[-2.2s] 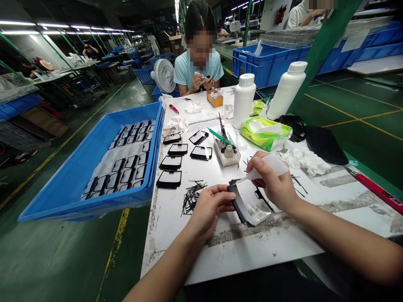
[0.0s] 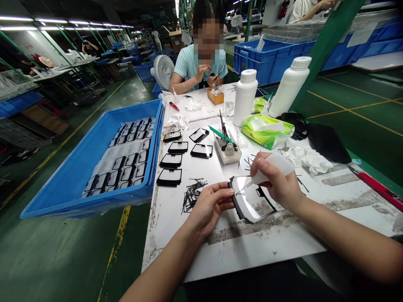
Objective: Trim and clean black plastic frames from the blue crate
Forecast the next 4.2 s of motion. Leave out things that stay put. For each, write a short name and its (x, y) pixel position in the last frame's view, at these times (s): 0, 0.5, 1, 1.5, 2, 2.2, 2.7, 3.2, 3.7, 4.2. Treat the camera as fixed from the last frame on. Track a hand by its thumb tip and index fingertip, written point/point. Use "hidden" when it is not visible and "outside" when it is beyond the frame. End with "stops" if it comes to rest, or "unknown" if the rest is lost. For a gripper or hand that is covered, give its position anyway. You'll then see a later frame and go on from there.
black plastic frame with clear window: (253, 200) (253, 199) (250, 200) (251, 200) (247, 200) (246, 200) (236, 196) (229, 190) (234, 192) (238, 195)
small translucent squeeze bottle: (273, 167) (274, 167) (273, 170) (273, 170) (286, 144) (270, 135) (253, 144) (247, 143) (235, 141) (235, 141)
thin needle-like tool: hidden hidden hidden hidden hidden hidden hidden (220, 144) (242, 132) (241, 159)
left hand: (237, 191)/(235, 187) (235, 190)/(234, 187) (235, 191)/(233, 188) (234, 192)/(233, 188) (233, 192)/(232, 190) (231, 193)/(229, 191) (221, 191)/(217, 185) (215, 186)/(213, 182) (220, 188)/(216, 185) (224, 190)/(219, 188)
right hand: (257, 160)/(255, 178) (256, 161)/(255, 178) (252, 166)/(252, 181) (250, 167)/(250, 180) (266, 142)/(255, 147) (258, 138)/(252, 132) (250, 144)/(253, 137) (218, 144)/(223, 147) (249, 118)/(254, 128) (247, 145)/(254, 155)

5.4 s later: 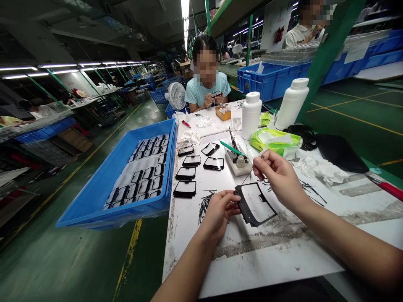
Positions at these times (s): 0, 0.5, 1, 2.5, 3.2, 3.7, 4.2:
black plastic frame with clear window: (256, 204) (252, 199) (252, 200) (252, 200) (253, 200) (250, 198) (249, 199)
thin needle-like tool: (253, 171) (251, 174) (251, 173) (250, 174) (251, 174) (251, 175) (259, 152)
right hand: (255, 159)/(263, 168) (253, 161)/(262, 170) (250, 163)/(260, 172) (250, 164)/(260, 173) (250, 164)/(260, 173) (252, 163)/(262, 172) (266, 145)/(271, 154)

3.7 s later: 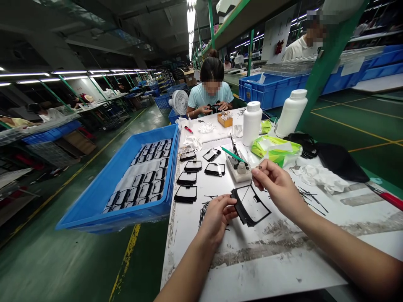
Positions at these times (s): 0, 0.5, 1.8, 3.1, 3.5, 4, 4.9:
black plastic frame with clear window: (251, 205) (250, 206) (232, 192) (233, 171) (217, 167) (227, 173) (239, 167)
thin needle-like tool: (252, 182) (260, 160) hidden hidden hidden hidden hidden
thin black plastic strip: hidden hidden hidden hidden (267, 189) (263, 168) (245, 179)
left hand: (237, 201)/(234, 199) (237, 201)/(233, 200) (231, 204)/(235, 209) (223, 188)/(223, 188) (210, 184)/(210, 184) (223, 188)/(217, 190) (232, 181)/(226, 184)
right hand: (253, 170)/(263, 179) (267, 153)/(272, 162) (238, 184)/(234, 172) (287, 182)/(284, 182) (274, 195)/(273, 197) (269, 178)/(271, 182) (254, 183)/(254, 184)

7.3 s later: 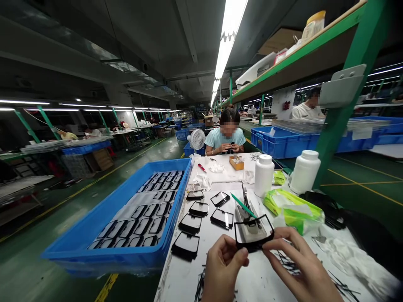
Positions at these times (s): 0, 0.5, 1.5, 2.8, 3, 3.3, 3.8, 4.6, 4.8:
black plastic frame with clear window: (254, 232) (261, 232) (293, 259) (287, 266) (287, 267) (282, 264) (253, 236) (290, 282) (295, 290)
small translucent squeeze bottle: (280, 221) (280, 221) (280, 221) (280, 221) (280, 221) (280, 221) (280, 221) (316, 230) (321, 250)
left hand: (249, 248)/(238, 255) (254, 249)/(242, 251) (248, 250)/(244, 243) (263, 282)/(278, 284) (263, 282)/(276, 283) (265, 281)/(275, 283) (248, 252)/(240, 251) (278, 286)/(267, 280) (281, 292)/(270, 282)
right hand: (272, 254)/(268, 251) (292, 239)/(283, 222) (306, 256)/(270, 224) (291, 250)/(267, 230) (288, 248)/(268, 231) (280, 242)/(265, 230) (300, 216)/(315, 202) (300, 228)/(301, 220) (300, 239)/(302, 248)

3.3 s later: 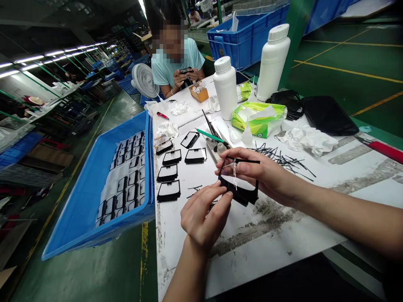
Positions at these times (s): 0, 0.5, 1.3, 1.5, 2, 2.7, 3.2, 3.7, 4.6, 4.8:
black plastic frame with clear window: (239, 180) (212, 167) (248, 186) (252, 189) (253, 189) (254, 189) (254, 190) (254, 189) (243, 185) (248, 193)
small translucent squeeze bottle: (247, 136) (247, 136) (270, 132) (274, 151) (271, 155) (270, 155) (272, 155) (273, 155) (264, 141) (267, 148)
left hand: (227, 197)/(233, 199) (209, 183)/(201, 186) (238, 194)/(231, 193) (241, 197)/(233, 193) (243, 197)/(235, 193) (244, 196)/(235, 194) (245, 196)/(233, 190) (246, 195)/(234, 189) (229, 204)/(239, 206) (234, 212)/(244, 214)
right hand: (232, 165)/(222, 157) (255, 126)/(271, 101) (253, 139)/(254, 130) (253, 151)/(256, 158) (253, 150)/(253, 168) (250, 151)/(252, 167) (253, 149)/(253, 167) (255, 149)/(254, 167) (254, 142)/(236, 127) (256, 149)/(231, 136)

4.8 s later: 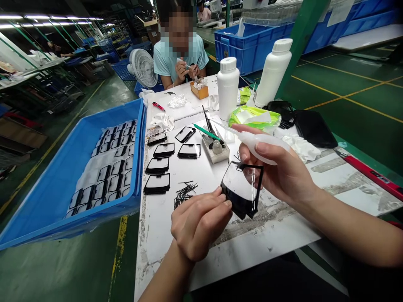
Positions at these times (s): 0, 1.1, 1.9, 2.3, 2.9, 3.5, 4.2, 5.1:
black plastic frame with clear window: (242, 188) (238, 182) (236, 178) stops
small translucent squeeze bottle: (264, 147) (269, 150) (267, 159) stops
left hand: (224, 207)/(236, 208) (229, 188)/(223, 187) (227, 186)/(223, 183) stops
right hand: (254, 146)/(231, 131) (253, 145)/(250, 160) (247, 154)/(246, 174) stops

